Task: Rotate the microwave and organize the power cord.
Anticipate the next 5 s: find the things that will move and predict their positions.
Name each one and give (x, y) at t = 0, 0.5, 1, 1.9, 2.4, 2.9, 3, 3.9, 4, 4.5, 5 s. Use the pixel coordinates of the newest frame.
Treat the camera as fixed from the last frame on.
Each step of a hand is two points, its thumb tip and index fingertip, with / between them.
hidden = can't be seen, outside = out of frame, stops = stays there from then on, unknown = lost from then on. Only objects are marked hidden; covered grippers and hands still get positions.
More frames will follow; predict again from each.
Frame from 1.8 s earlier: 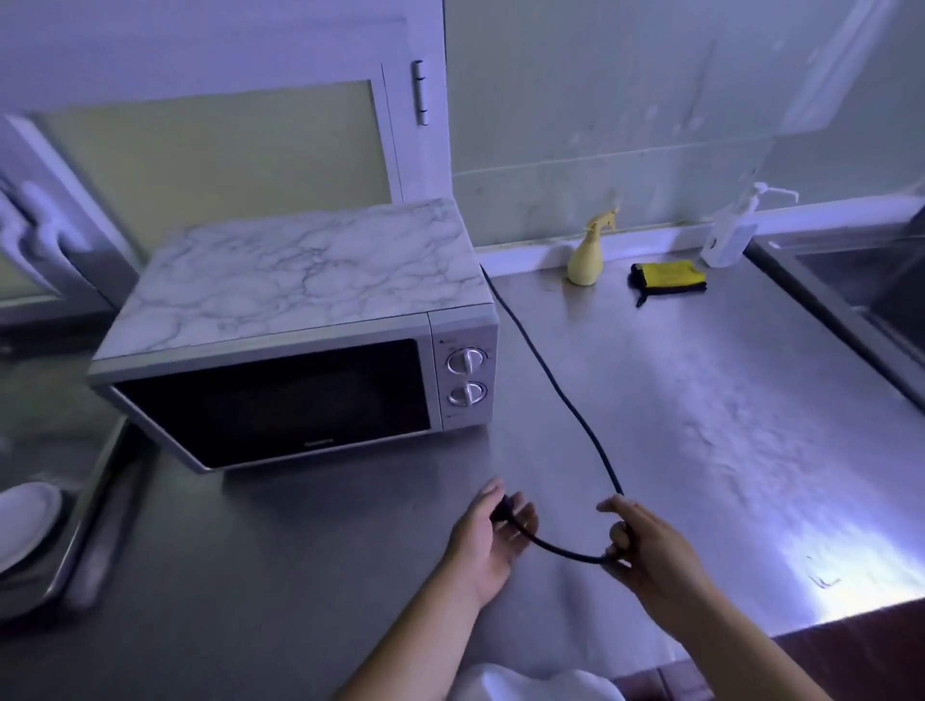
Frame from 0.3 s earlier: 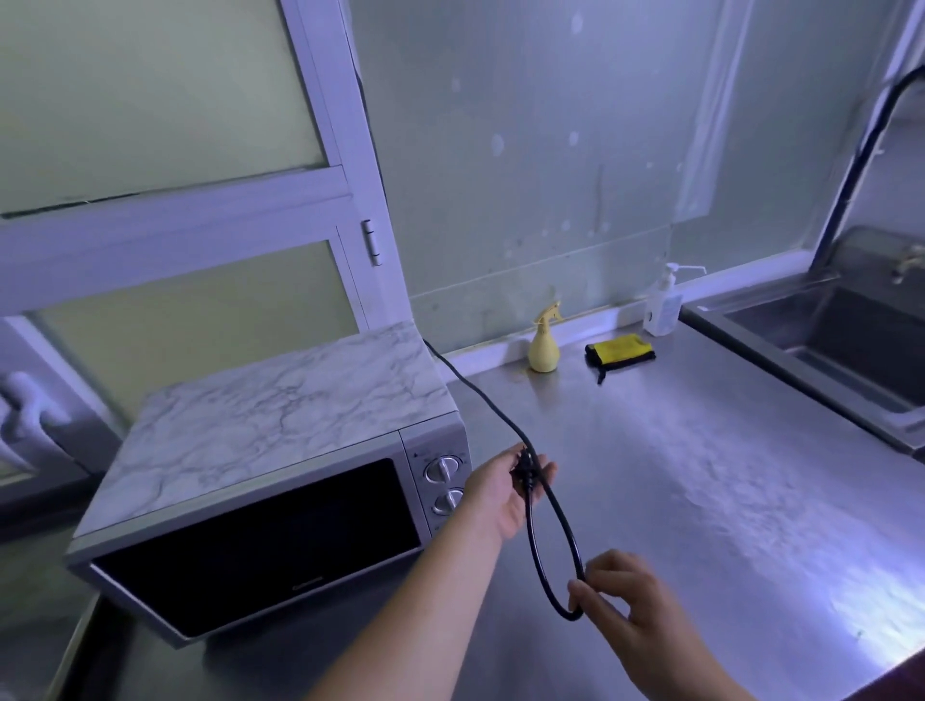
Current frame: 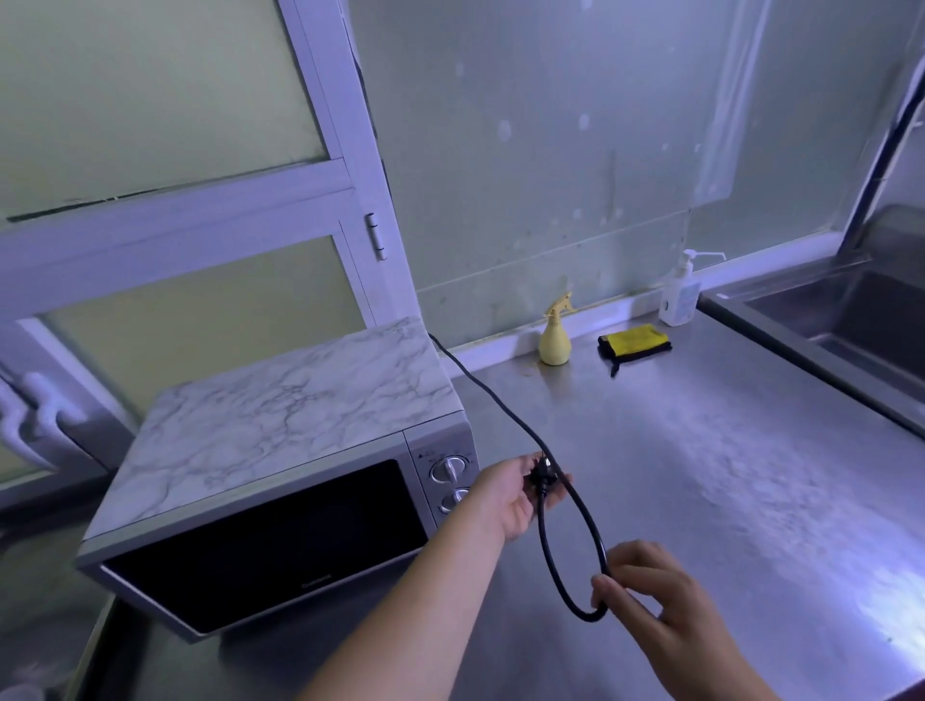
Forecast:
black power cord with plug: (568, 494) (569, 493) (553, 485) (522, 458) (528, 450) (530, 435) (535, 429) (505, 317) stops
left hand: (531, 463)/(551, 461) (540, 435)/(570, 446) (543, 443)/(559, 438) (533, 485)/(535, 462) (525, 484)/(514, 469) (574, 449)/(558, 453) (576, 448)/(560, 459) (524, 325)/(532, 338) (523, 333)/(528, 343) (526, 324)/(534, 333) (530, 321)/(537, 333)
right hand: (594, 584)/(597, 616) (606, 593)/(605, 624) (586, 590)/(593, 634) (500, 417)/(503, 443) (511, 453)/(518, 453) (512, 427)/(505, 442) (517, 420)/(506, 437) (564, 356)/(561, 361) (564, 379)/(562, 382) (533, 370)/(530, 369) (539, 389)/(532, 382)

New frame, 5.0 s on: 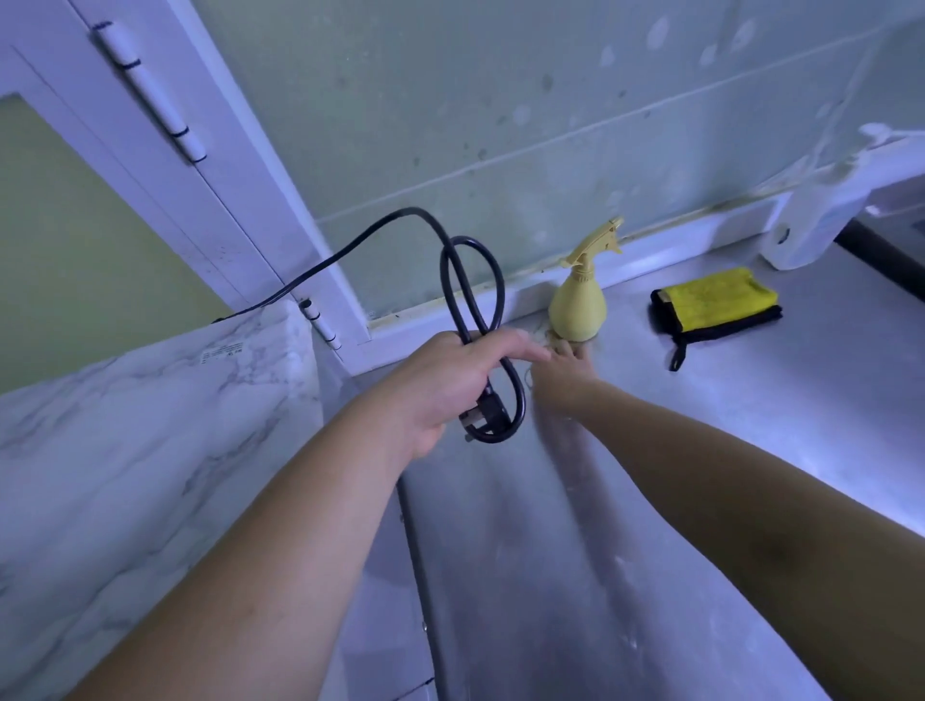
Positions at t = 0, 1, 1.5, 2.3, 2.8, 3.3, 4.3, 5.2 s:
black power cord with plug: (478, 332) (517, 600) outside (471, 631) outside outside outside (577, 680)
thin yellow rubber band: (532, 379) outside hidden hidden hidden hidden outside outside
left hand: (538, 336)/(554, 359) (570, 630)/(601, 696) outside outside/(482, 681) outside outside outside outside
right hand: (546, 387)/(537, 368) outside unknown

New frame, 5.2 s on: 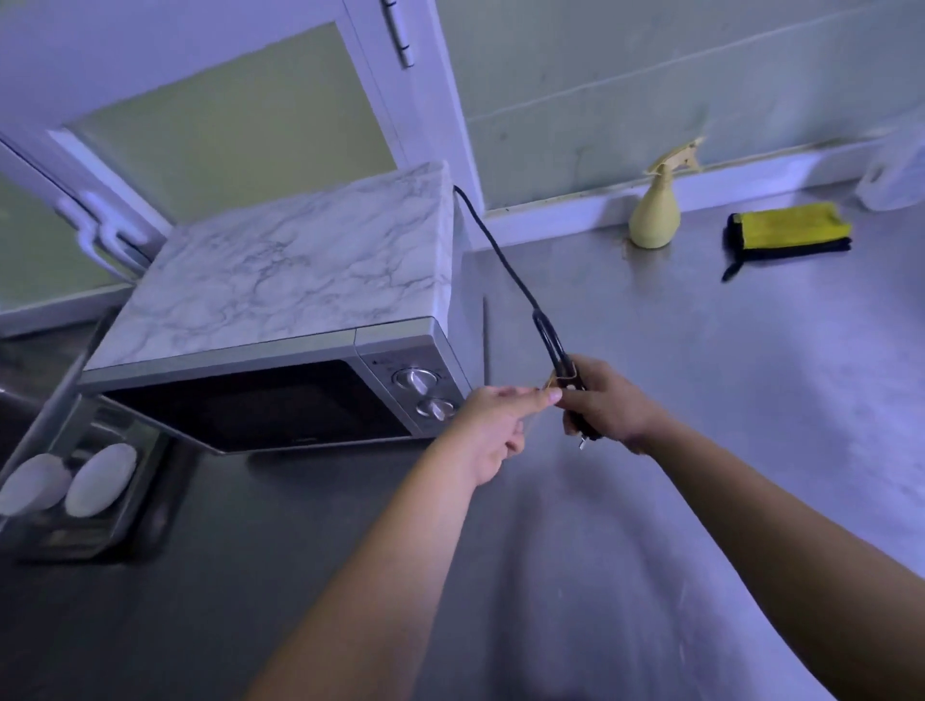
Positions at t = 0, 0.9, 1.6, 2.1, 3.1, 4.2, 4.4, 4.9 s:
black power cord with plug: (565, 373) (565, 374) (565, 366) (568, 373) (517, 400) (503, 411) (505, 407) (497, 406)
thin yellow rubber band: (558, 380) hidden (577, 394) (585, 399) hidden (535, 443) (525, 403) (508, 396)
left hand: (560, 397)/(548, 398) (584, 376)/(583, 381) (580, 375)/(589, 388) (575, 368)/(575, 382) (544, 411)/(536, 408) (523, 440)/(532, 435) (526, 434)/(525, 429) (521, 428)/(517, 425)
right hand: (549, 393)/(558, 396) (578, 406)/(578, 408) (579, 419)/(577, 419) (601, 442)/(596, 437) (562, 439)/(563, 455) (567, 444)/(576, 461) (574, 403)/(591, 411) (568, 393)/(561, 392)

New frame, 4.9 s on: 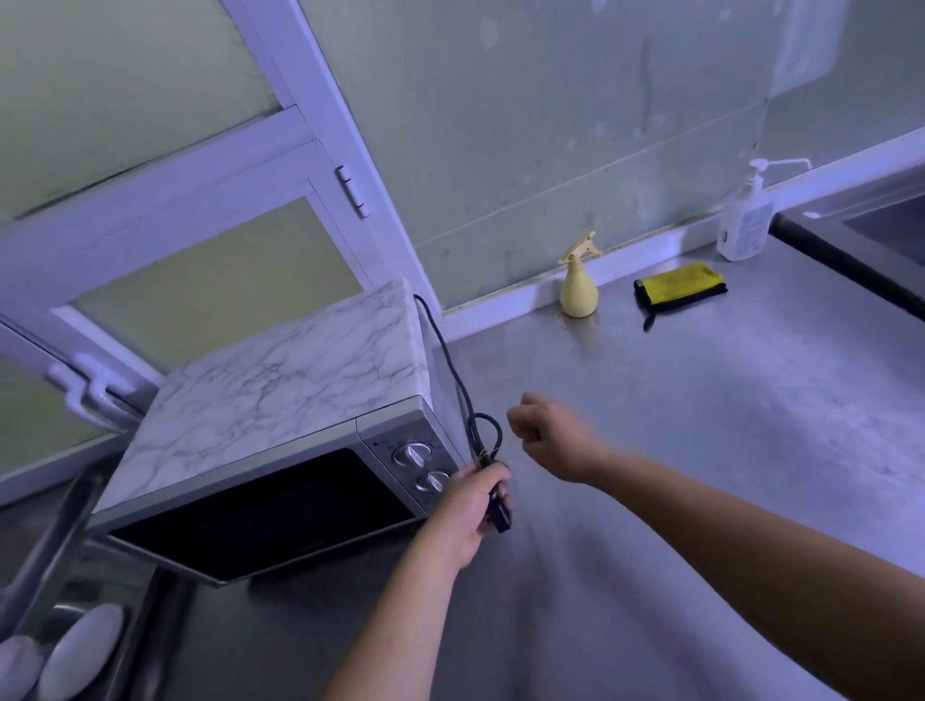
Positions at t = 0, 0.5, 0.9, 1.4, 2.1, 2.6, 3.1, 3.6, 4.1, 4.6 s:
black power cord with plug: (486, 461) (502, 457) (488, 475) (500, 476) (508, 478) (522, 466) (525, 464) (532, 464) (522, 466) (523, 467)
thin yellow rubber band: (493, 449) (508, 446) (495, 476) (500, 473) (507, 474) (522, 465) (523, 463) (531, 461) (524, 461) (523, 467)
left hand: (510, 476)/(506, 473) (521, 472)/(520, 467) (504, 487)/(503, 484) (515, 506)/(506, 487) (526, 509)/(532, 499) (541, 498)/(536, 483) (534, 485)/(532, 472) (544, 498)/(545, 486) (507, 457)/(513, 460) (504, 464)/(503, 461)
right hand: (541, 436)/(534, 434) (552, 437)/(527, 426) (516, 515)/(522, 500) (507, 481)/(479, 526) (514, 496)/(481, 544) (528, 469)/(482, 516) (532, 466)/(503, 499) (527, 471)/(521, 498) (545, 497)/(540, 501) (541, 510)/(525, 514)

